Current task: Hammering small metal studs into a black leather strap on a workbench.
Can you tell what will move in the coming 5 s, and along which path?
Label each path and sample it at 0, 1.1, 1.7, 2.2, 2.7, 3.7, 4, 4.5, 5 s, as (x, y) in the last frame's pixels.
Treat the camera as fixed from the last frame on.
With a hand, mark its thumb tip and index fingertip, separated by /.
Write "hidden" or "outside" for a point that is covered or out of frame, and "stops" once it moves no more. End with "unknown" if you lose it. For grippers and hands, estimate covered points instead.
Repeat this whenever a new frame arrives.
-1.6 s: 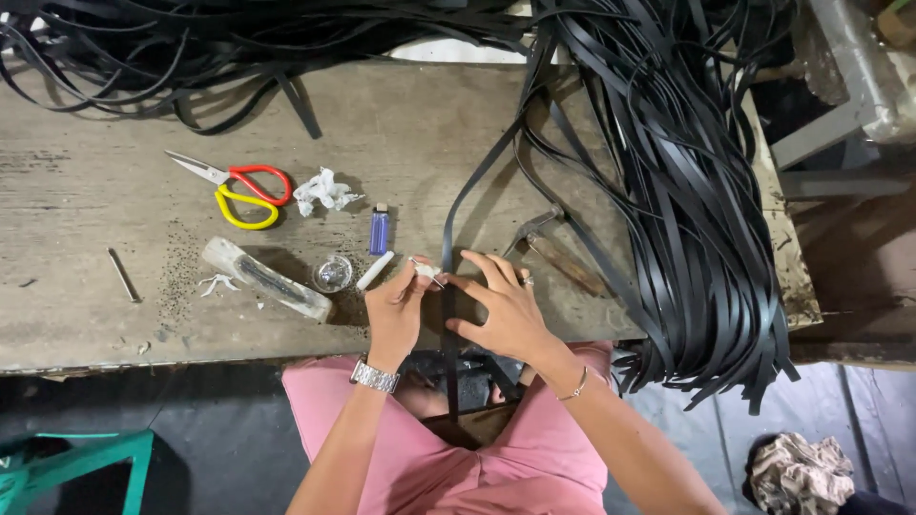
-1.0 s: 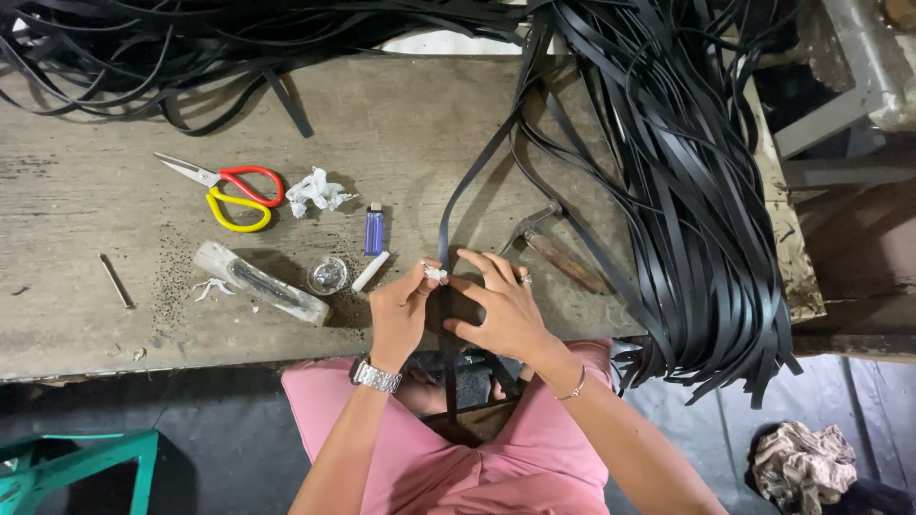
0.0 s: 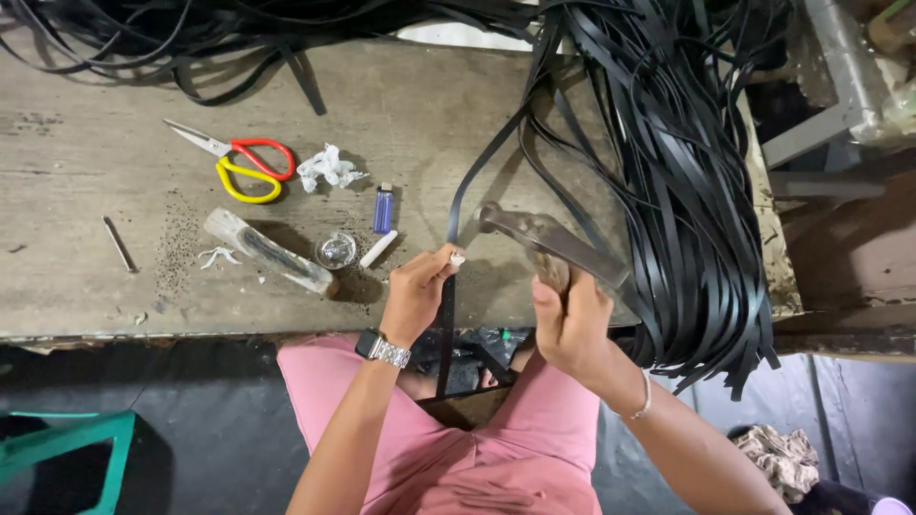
metal punch with white wrapping: (455, 260) (421, 248) (445, 251) (445, 251) (450, 251) (448, 251) (455, 254) (460, 256) (462, 258)
left hand: (449, 265)/(454, 243) (417, 248)/(417, 229) (446, 256)/(440, 234) (443, 260)/(441, 241) (448, 258)/(447, 240) (445, 255)/(448, 240) (449, 261)/(455, 247) stops
right hand: (540, 286)/(548, 277) (448, 300)/(454, 255) (450, 305)/(457, 264) (454, 308)/(457, 265) (452, 308)/(457, 261) (452, 307)/(455, 257) (454, 303)/(462, 254) (539, 261)/(558, 265) (539, 283)/(547, 284)

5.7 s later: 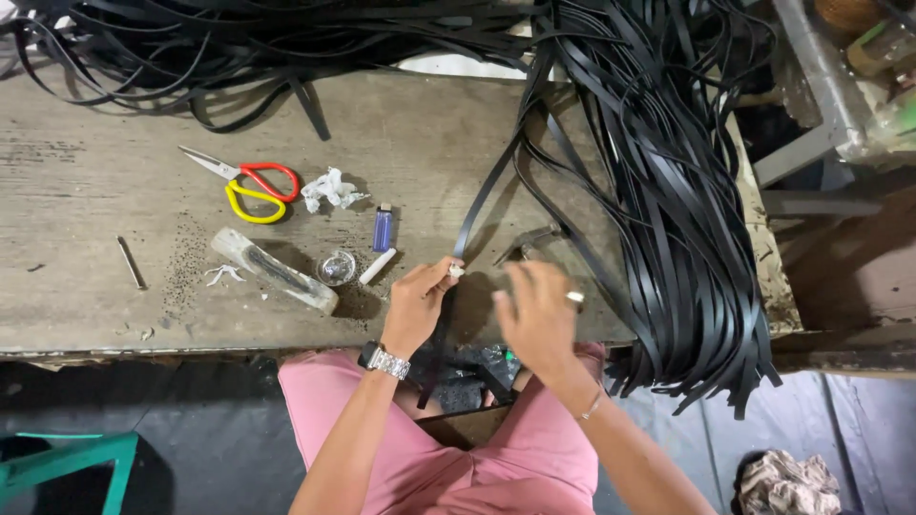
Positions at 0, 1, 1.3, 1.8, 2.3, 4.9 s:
metal punch with white wrapping: (455, 272) (412, 388) (371, 390) (435, 393) (446, 268) (442, 271)
black leather strap: (477, 205) (479, 219) (467, 220) (503, 231) (547, 203) hidden
left hand: (451, 277)/(457, 259) (431, 374)/(425, 385) (396, 366)/(385, 395) (466, 381)/(464, 378) (442, 273)/(449, 260) unknown
right hand: (498, 290)/(506, 267) (461, 309)/(464, 270) (421, 360)/(448, 384) (503, 266)/(485, 249) (553, 246)/(533, 206) (632, 313)/(644, 300)

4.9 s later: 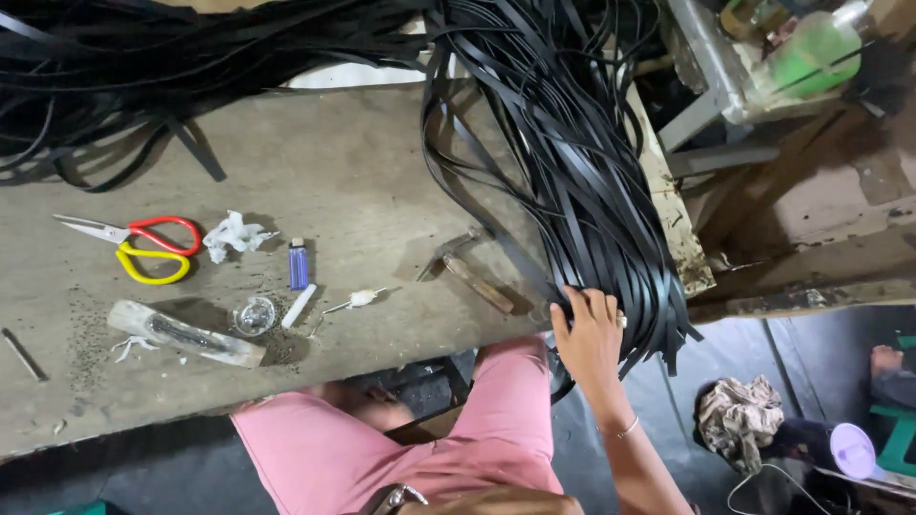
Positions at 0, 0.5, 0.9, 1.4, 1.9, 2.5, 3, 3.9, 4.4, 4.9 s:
metal punch with white wrapping: (362, 298) (362, 298) (362, 298) (362, 298) (362, 298) (384, 335) (403, 369) (385, 351) (384, 329) (351, 361)
black leather strap: (504, 240) (503, 243) (444, 229) (415, 279) (408, 257) (392, 240) (404, 257) (393, 211) (384, 219) (390, 231)
right hand: (555, 306)/(565, 293) (544, 305)/(552, 300) (476, 294)/(458, 297) (388, 310)/(385, 299) (382, 298)/(391, 296) (405, 319)/(407, 289) (413, 315)/(397, 296) (370, 84)/(390, 60) (392, 325)/(377, 314) (389, 331)/(386, 306)

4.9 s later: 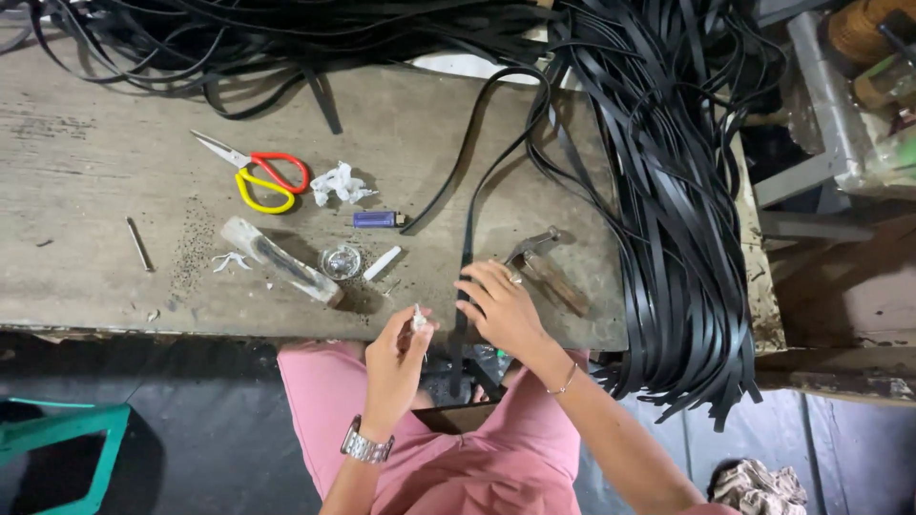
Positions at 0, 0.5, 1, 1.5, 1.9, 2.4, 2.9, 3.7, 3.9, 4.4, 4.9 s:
metal punch with white wrapping: (419, 320) (439, 283) (444, 268) (446, 274) (449, 276) (440, 272) (433, 265) (429, 263) (430, 263) (433, 264) (443, 272)
black leather strap: (471, 212) (470, 208) (455, 201) stops
left hand: (425, 327)/(426, 310) (440, 283)/(434, 274) (446, 271)/(446, 258) (446, 280)/(443, 268) (455, 282)/(444, 264) (448, 277)/(435, 265) (437, 268)/(426, 242) (426, 264)/(425, 237) (422, 263)/(425, 238) (429, 264)/(435, 250) (445, 277)/(435, 259)
right hand: (456, 303)/(458, 279) (452, 328)/(462, 285) (450, 325)/(454, 273) (449, 325)/(455, 274) (447, 324)/(457, 277) (448, 324)/(453, 271) (446, 322)/(452, 270) (448, 321)/(452, 272) (448, 321)/(453, 272) (447, 322)/(453, 272) (446, 329)/(453, 273)

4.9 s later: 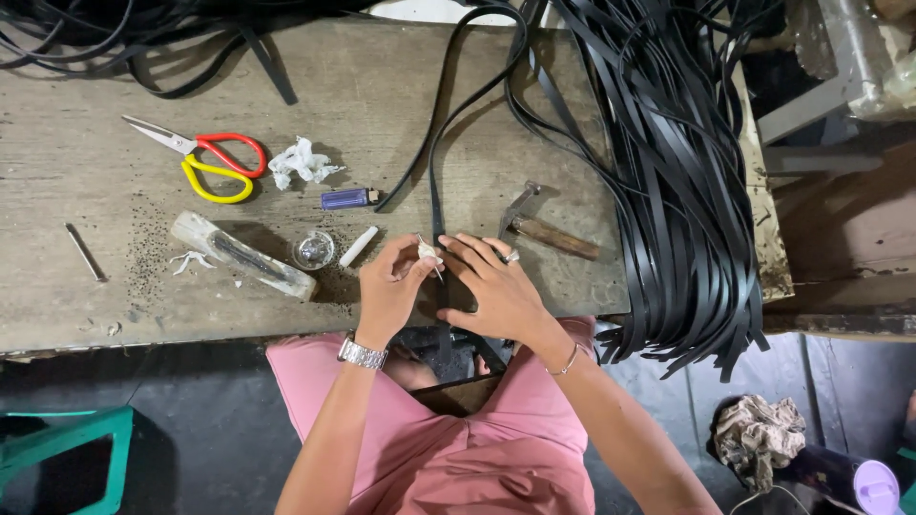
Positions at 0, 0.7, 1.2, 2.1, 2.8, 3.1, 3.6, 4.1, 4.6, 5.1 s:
wooden-handled hammer: (545, 232) (545, 232) (545, 232) (545, 242) (489, 275) (540, 233) (559, 226) stops
metal punch with white wrapping: (426, 253) (430, 254) (438, 262) (444, 268) (446, 271) (443, 268) (444, 272) (424, 259) (430, 261) (437, 265)
left hand: (430, 258)/(417, 239) (428, 258)/(421, 243) (445, 267)/(436, 250) (442, 276)/(440, 255) (441, 278)/(442, 256) (441, 279)/(443, 256) (448, 279)/(444, 257) (431, 266)/(423, 246) (439, 268)/(434, 243) (441, 270)/(439, 245)
right hand: (436, 315)/(437, 253) (436, 313)/(436, 254) (434, 317)/(442, 259) (540, 256)/(558, 261) (499, 309)/(518, 296) (538, 253)/(558, 238) (451, 285)/(448, 255) (440, 305)/(444, 263) (441, 305)/(446, 264) (490, 267)/(494, 244)

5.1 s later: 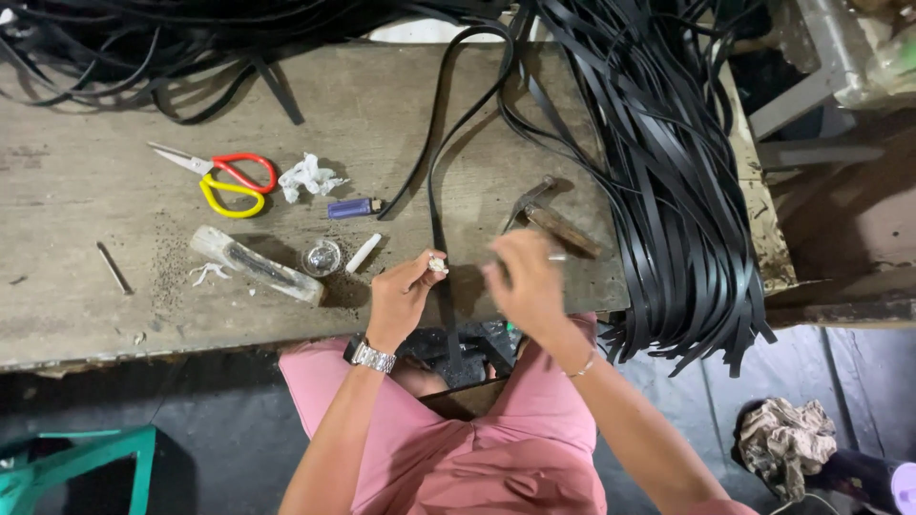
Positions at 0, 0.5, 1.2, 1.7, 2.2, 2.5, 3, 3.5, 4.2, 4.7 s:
wooden-handled hammer: (552, 223) (526, 231) (507, 244) (546, 230) (546, 230) (546, 230) (546, 230) (546, 230) (514, 250) (479, 264)
metal punch with white wrapping: (437, 265) (442, 267) (443, 263) (443, 264) (419, 255) (426, 257) (428, 258) (434, 262) (442, 265) (444, 270)
left hand: (441, 270)/(437, 246) (440, 273)/(438, 249) (440, 274)/(441, 250) (439, 272)/(442, 248) (417, 260)/(412, 237) (430, 262)/(422, 237) (433, 263)/(427, 239) (436, 267)/(431, 242) (438, 273)/(440, 252) (440, 273)/(444, 255)
right hand: (488, 266)/(491, 244) (532, 259)/(550, 261) (516, 275)/(530, 267) (488, 262)/(487, 244) (440, 304)/(439, 267) (441, 307)/(441, 267) (440, 307)/(447, 275) (447, 297)/(451, 263) (522, 278)/(538, 287) (502, 290)/(522, 288)

